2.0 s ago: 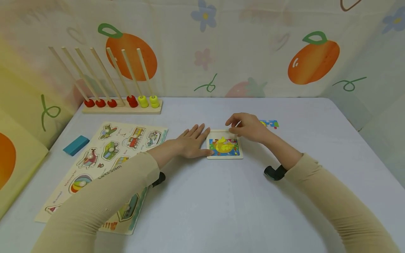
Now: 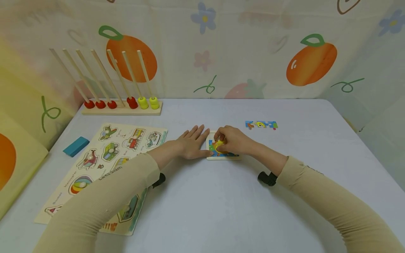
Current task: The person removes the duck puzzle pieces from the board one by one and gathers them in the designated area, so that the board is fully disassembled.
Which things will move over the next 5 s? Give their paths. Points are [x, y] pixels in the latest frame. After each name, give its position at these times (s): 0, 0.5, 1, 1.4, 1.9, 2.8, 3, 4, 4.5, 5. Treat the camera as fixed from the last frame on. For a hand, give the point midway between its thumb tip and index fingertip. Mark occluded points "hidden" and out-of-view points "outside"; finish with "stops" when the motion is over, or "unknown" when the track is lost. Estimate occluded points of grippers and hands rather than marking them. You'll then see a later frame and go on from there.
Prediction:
blue and green duck puzzle edge piece: [213, 143] [213, 144] [213, 143] [213, 143] [213, 141] [215, 140] [216, 138] [240, 127] [248, 127] [250, 131]
right hand: [212, 144] [213, 145] [212, 144] [213, 144] [212, 142] [213, 137] [214, 134] [237, 124] [245, 124] [248, 127]

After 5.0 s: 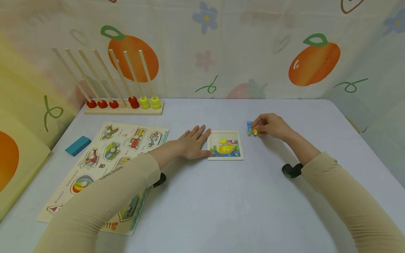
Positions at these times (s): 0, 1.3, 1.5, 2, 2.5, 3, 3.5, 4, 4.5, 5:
right hand: [250, 127] [249, 132] [249, 132] [250, 132] [249, 129] [237, 129] [227, 135] [221, 142] stops

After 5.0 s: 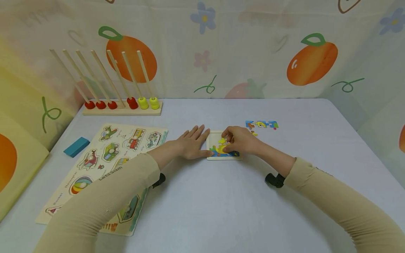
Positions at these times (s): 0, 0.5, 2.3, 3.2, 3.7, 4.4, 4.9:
yellow duck puzzle center piece: [223, 143] [223, 143] [223, 141] [223, 138] [228, 134] [247, 124] [259, 124]
right hand: [219, 144] [219, 144] [219, 139] [220, 136] [225, 131] [244, 120] [256, 120]

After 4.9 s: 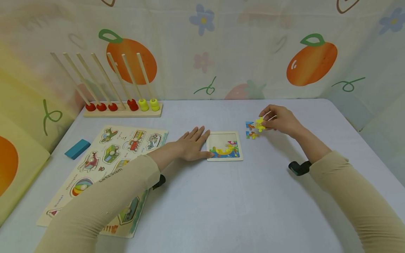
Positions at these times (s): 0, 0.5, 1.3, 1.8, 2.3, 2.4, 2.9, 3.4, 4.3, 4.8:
yellow duck puzzle center piece: [259, 124] [263, 130] stops
right hand: [256, 121] [259, 127] [259, 131] [259, 131] [259, 131] [259, 131] [259, 130] [254, 128] [235, 134] [229, 139]

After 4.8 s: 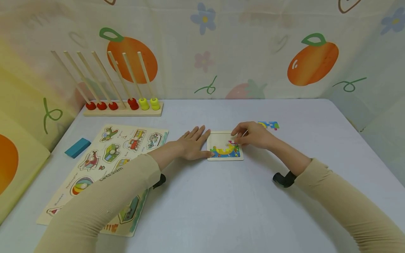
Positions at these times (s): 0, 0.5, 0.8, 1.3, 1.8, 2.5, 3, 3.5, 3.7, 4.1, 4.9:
pink and blue duck puzzle edge piece: [233, 143] [233, 143] [233, 143] [233, 143] [234, 142] [234, 143] [234, 143] [234, 143] [233, 143] [234, 140] [251, 129]
right hand: [230, 139] [228, 145] [228, 146] [229, 146] [229, 145] [229, 147] [228, 147] [229, 146] [228, 145] [229, 141] [247, 127]

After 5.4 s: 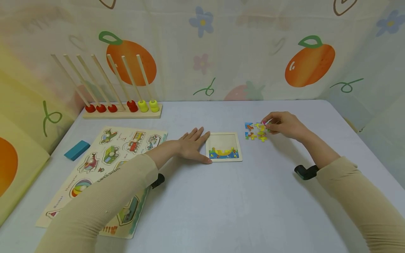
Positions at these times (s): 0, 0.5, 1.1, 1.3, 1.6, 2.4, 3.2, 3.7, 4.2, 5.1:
pink and blue duck puzzle edge piece: [263, 126] [274, 127] [276, 134] stops
right hand: [259, 125] [268, 125] [269, 132] [269, 132] [269, 133] [270, 133] [271, 131] [263, 129] [245, 131] [218, 145]

